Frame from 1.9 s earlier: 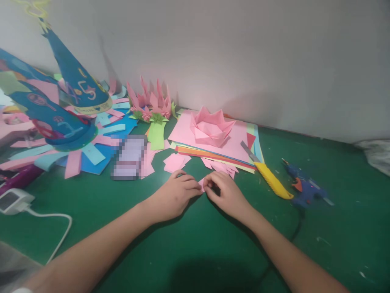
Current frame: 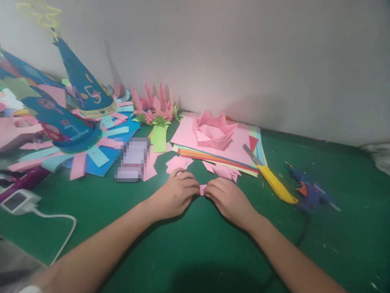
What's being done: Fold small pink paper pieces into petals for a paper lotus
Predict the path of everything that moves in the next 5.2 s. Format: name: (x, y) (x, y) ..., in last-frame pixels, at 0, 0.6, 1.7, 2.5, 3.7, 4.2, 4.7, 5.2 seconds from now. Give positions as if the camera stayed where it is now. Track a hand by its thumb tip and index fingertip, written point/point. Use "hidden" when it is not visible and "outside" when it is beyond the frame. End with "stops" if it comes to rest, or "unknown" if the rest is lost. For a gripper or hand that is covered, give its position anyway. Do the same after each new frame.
left hand: (194, 193)/(202, 197) (203, 192)/(201, 196) (202, 190)/(198, 193) (202, 191)/(198, 192) (201, 191)/(198, 190) (212, 190)/(203, 184) (210, 187)/(201, 186) (212, 192)/(202, 189)
right hand: (207, 193)/(205, 197) (207, 193)/(205, 197) (206, 189)/(208, 194) (208, 190)/(210, 194) (207, 191)/(204, 192) (208, 188)/(209, 189) (206, 188)/(209, 195) (208, 188)/(209, 198)

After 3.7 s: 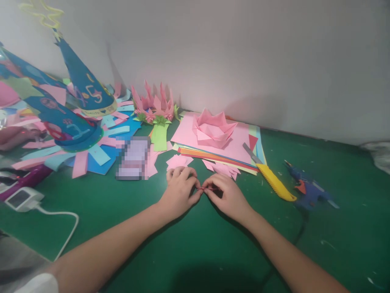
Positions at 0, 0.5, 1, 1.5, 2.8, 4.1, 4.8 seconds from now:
left hand: (201, 189)/(198, 188) (211, 188)/(203, 182) (210, 185)/(201, 184) (212, 190)/(202, 187) (209, 187)/(207, 192) (211, 194)/(204, 192) (210, 193)/(205, 194)
right hand: (207, 189)/(204, 190) (208, 186)/(209, 187) (206, 186)/(209, 193) (208, 186)/(209, 196) (211, 191)/(206, 192) (208, 188)/(211, 193) (207, 187)/(210, 194)

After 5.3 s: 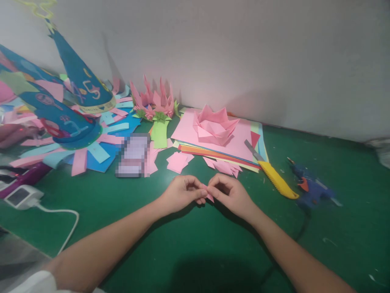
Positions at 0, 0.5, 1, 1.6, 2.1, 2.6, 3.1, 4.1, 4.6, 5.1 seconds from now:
small pink folded paper petal: (209, 195) (207, 196) (206, 190) stops
left hand: (212, 193)/(204, 193) (208, 188)/(204, 195) (204, 184)/(204, 192) (202, 183)/(203, 183) (203, 194)/(204, 190) (204, 193)/(206, 188) (200, 190)/(206, 188) (198, 186)/(202, 187) (201, 185)/(201, 187) (204, 187)/(198, 191)

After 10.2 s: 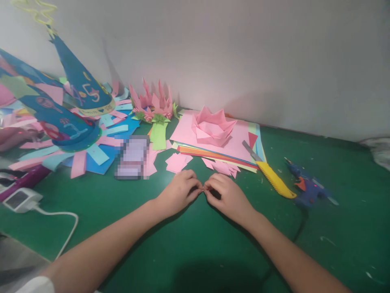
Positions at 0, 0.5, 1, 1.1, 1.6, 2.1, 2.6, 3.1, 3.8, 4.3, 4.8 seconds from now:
left hand: (201, 190)/(202, 190) (201, 187)/(199, 189) (201, 188)/(199, 189) (202, 188)/(199, 188) (200, 188)/(200, 188) (202, 184)/(201, 187) (203, 183)/(204, 187) (201, 185)/(200, 187) (193, 181)/(192, 166) stops
right hand: (207, 190)/(207, 194) (209, 190)/(209, 192) (209, 187)/(206, 187) (209, 187)/(206, 187) (208, 188)/(207, 190) (208, 184)/(209, 188) (208, 183)/(212, 189) (205, 186)/(205, 189) (207, 165)/(207, 169) (206, 165)/(203, 162) (208, 163)/(207, 167)

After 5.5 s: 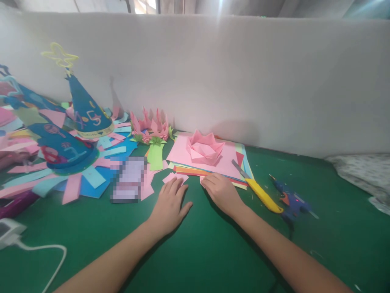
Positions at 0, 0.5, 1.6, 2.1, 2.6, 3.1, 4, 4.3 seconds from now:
left hand: (190, 202)/(189, 187) (190, 201)/(189, 187) (190, 202)/(189, 187) (189, 201)/(192, 190) (191, 202)/(196, 194) (201, 198)/(206, 191) (200, 183)/(199, 185) (201, 183)/(198, 184)

